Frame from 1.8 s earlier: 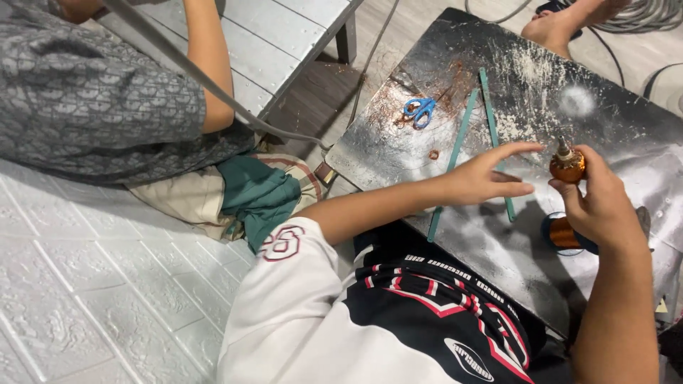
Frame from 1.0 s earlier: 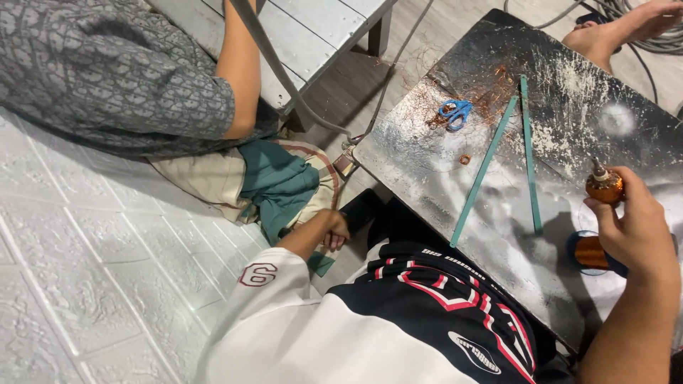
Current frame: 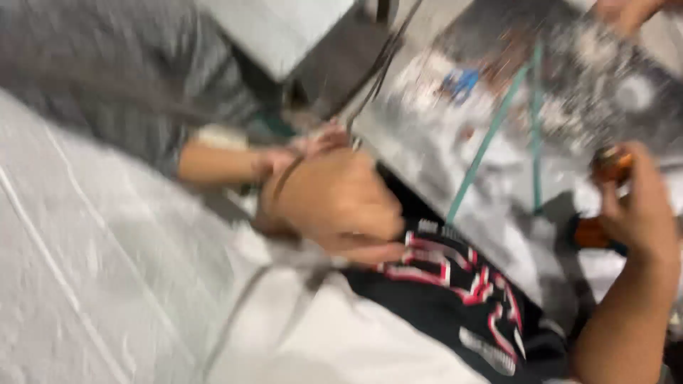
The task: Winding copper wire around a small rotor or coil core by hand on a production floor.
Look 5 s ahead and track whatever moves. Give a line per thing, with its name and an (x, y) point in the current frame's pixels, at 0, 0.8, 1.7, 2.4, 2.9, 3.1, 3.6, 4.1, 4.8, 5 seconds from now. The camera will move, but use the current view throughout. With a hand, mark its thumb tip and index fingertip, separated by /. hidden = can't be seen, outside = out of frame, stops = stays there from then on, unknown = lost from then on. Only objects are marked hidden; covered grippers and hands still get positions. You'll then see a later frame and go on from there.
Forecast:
copper-wound motor rotor: (613, 165) (575, 173) (571, 171) (563, 173) (564, 175) (564, 176) (606, 160) (617, 176) (603, 198) (589, 198)
left hand: (392, 257)/(378, 258) (324, 199)/(329, 208) (328, 193)/(324, 202) (433, 270)/(409, 264) (628, 170)/(601, 180) (582, 162)/(564, 155) (589, 166)/(587, 116) (589, 188)/(586, 198) (569, 195)/(567, 190) (555, 191)/(555, 184)
right hand: (606, 177)/(607, 157) (570, 192)/(572, 158) (557, 185)/(569, 153) (552, 193)/(562, 158) (550, 191)/(553, 180) (542, 188)/(557, 160) (588, 173)/(614, 146) (604, 186)/(620, 160) (578, 207)/(587, 182) (560, 215)/(578, 187)

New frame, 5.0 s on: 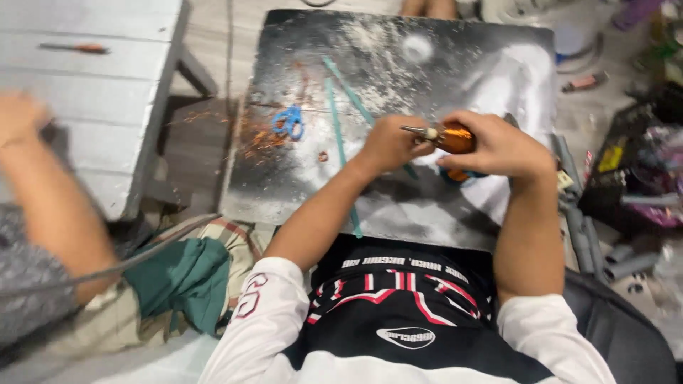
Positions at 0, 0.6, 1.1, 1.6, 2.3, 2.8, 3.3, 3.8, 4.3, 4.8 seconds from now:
copper-wound motor rotor: (454, 138) (450, 123) (422, 129) (423, 109) (407, 94) (406, 116) (407, 120) (409, 123) (406, 125) (409, 141)
left hand: (430, 144)/(426, 139) (431, 136)/(397, 68) (430, 149)/(421, 106) (425, 115)/(422, 111) (396, 88)/(407, 106) (397, 107)/(419, 134) (399, 107)/(417, 136) (401, 108)/(423, 138) (399, 110)/(419, 148) (406, 122)/(416, 160)
right hand: (443, 163)/(441, 132) (446, 143)/(450, 111) (421, 139)/(425, 113) (423, 125)/(452, 73) (417, 133)/(430, 148) (423, 128)/(434, 112) (431, 127)/(441, 89) (433, 121)/(436, 98) (429, 126)/(445, 88) (436, 131)/(434, 89)

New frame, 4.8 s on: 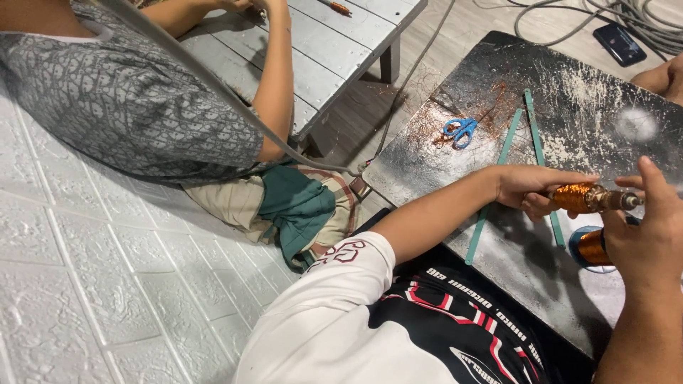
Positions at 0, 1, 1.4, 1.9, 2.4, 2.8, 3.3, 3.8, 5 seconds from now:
copper-wound motor rotor: (577, 197) (570, 202) (576, 184) (587, 152) (593, 163) (590, 159) (583, 161) (583, 158) (578, 155)
left hand: (588, 178)/(571, 221) (591, 186)/(585, 203) (589, 154)/(582, 193) (583, 137)/(588, 168) (584, 147)/(608, 175) (592, 142)/(620, 159) (603, 150)/(596, 162) (588, 136)/(609, 163) (583, 138)/(586, 156)
right hand: (614, 204)/(647, 161) (614, 224)/(596, 189) (615, 192)/(607, 193) (615, 189)/(602, 191) (621, 189)/(606, 189) (615, 188)/(606, 187) (601, 186)/(597, 191) (623, 188)/(616, 188) (615, 190)/(612, 186)

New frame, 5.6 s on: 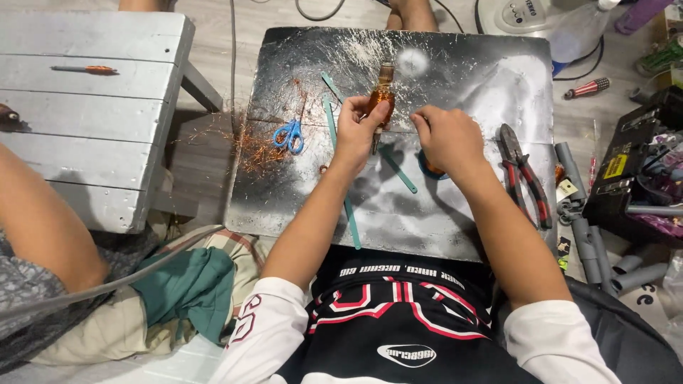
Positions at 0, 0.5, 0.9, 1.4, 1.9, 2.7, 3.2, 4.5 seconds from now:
copper-wound motor rotor: (380, 105) (387, 111) (394, 110) (396, 114) (397, 121) (409, 125) stops
left hand: (384, 102)/(373, 98) (395, 110)/(385, 113) (398, 114)/(401, 106) (390, 107)/(391, 105) (394, 111)/(401, 113) (410, 117)/(421, 123) (407, 115)/(415, 126) (419, 130)/(426, 121)
right hand: (415, 118)/(417, 119) (412, 126)/(417, 123) (412, 132)/(412, 127) (410, 125)/(410, 129) (419, 132)/(433, 142) (417, 135)/(435, 143) (413, 143)/(437, 134) (421, 141)/(425, 134)

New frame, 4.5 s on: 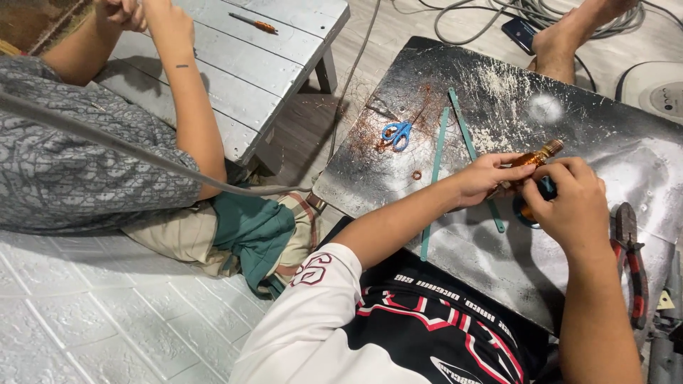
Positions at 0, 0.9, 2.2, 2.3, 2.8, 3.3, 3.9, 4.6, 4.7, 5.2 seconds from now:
left hand: (532, 171)/(540, 166) (528, 176)/(521, 161) (526, 167)/(526, 151) (526, 166)/(527, 143) (525, 166)/(526, 153) (524, 156)/(518, 147) (520, 147)/(516, 146) (519, 149)/(520, 158) (521, 150)/(520, 159) (520, 150)/(514, 156)
right hand: (530, 183)/(536, 177) (529, 182)/(533, 176) (526, 183)/(538, 172) (526, 183)/(539, 172) (526, 183)/(541, 173) (519, 189)/(523, 182) (520, 180)/(531, 179) (519, 177)/(530, 176) stops

